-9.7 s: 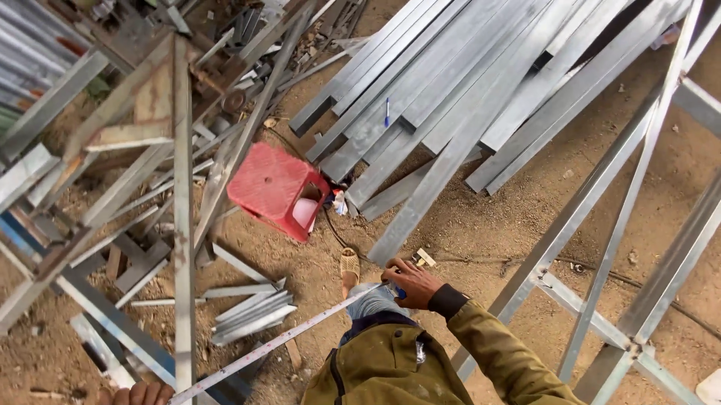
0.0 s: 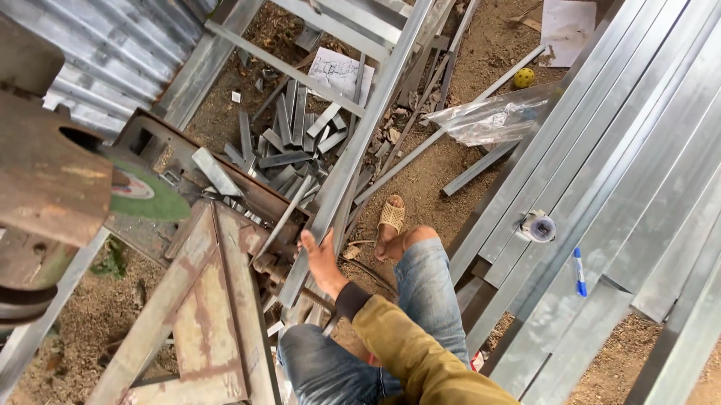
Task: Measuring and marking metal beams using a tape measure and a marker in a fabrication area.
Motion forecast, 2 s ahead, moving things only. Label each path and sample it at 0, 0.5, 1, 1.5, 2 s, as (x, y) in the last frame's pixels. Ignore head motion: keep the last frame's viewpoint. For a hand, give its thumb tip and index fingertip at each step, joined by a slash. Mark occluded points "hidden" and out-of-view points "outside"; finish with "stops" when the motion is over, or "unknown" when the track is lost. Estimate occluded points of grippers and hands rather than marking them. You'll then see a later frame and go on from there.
long galvanized square steel tube: (358, 146) (335, 204) (329, 209) (329, 196) (308, 273)
right hand: (296, 229)/(328, 230) (275, 335)/(309, 315) (272, 346)/(302, 317) (346, 338)/(339, 334) (390, 342)/(389, 329)

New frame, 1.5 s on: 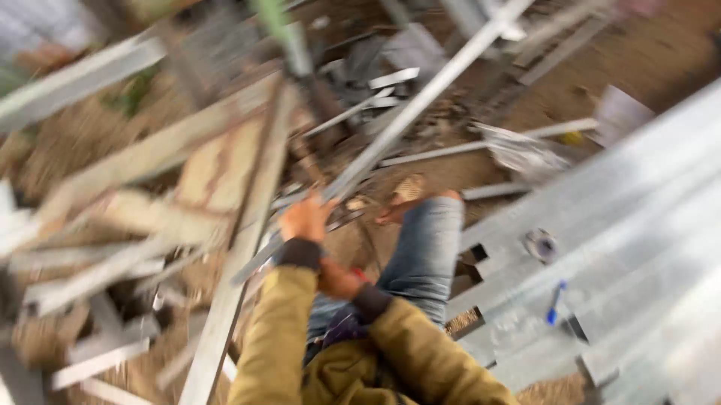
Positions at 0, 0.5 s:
long galvanized square steel tube: (389, 137) (355, 179)
right hand: (324, 277)/(321, 270) (403, 268)/(401, 262)

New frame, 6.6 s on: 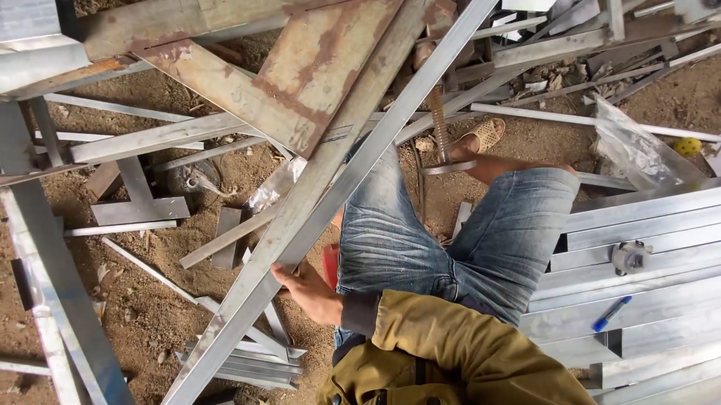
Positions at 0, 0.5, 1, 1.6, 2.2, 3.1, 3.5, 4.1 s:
long galvanized square steel tube: (332, 200) (306, 201) (311, 194) (316, 169) (320, 161) (308, 181) (303, 177) (300, 181)
right hand: (273, 264)/(278, 266) (260, 274)/(266, 272) (258, 274)/(272, 281) (292, 261)/(290, 275) (367, 236)/(356, 234) (424, 210)/(412, 214) (436, 217)/(419, 222) (437, 215)/(425, 219)

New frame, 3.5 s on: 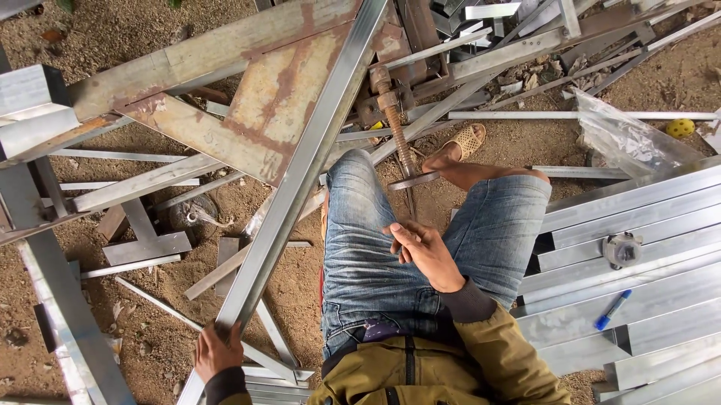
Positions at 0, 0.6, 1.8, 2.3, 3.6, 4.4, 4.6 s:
long galvanized square steel tube: (286, 200) (285, 205) (287, 199) (284, 213) (281, 216) (293, 191) (295, 186)
left hand: (237, 324)/(213, 325) (217, 371)/(190, 371) (292, 209)/(268, 203) (277, 244)/(254, 237) (271, 258)/(248, 253) (290, 220)/(269, 211) (299, 206)/(278, 196)
right hand: (394, 228)/(382, 234) (397, 227)/(390, 231) (419, 223)/(413, 225) (410, 225)/(407, 226) (408, 225)/(405, 227) (409, 231)/(404, 234) (407, 212)/(403, 217)

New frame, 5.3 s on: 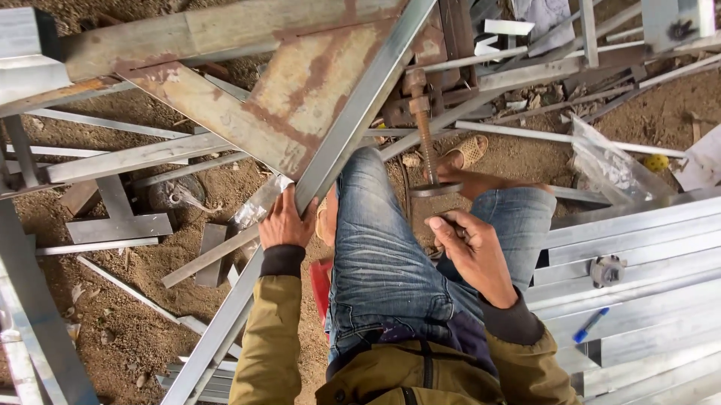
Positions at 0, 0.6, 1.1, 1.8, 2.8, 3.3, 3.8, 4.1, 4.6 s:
long galvanized square steel tube: (310, 191) (236, 313) (207, 371) (296, 218) (302, 189) (306, 180) stops
left hand: (316, 201)/(293, 188) (323, 199)/(301, 182) (329, 198)/(304, 176) (320, 204)/(297, 185) (314, 199)/(289, 185) stops
right hand: (438, 226)/(433, 227) (454, 218)/(448, 217) unknown

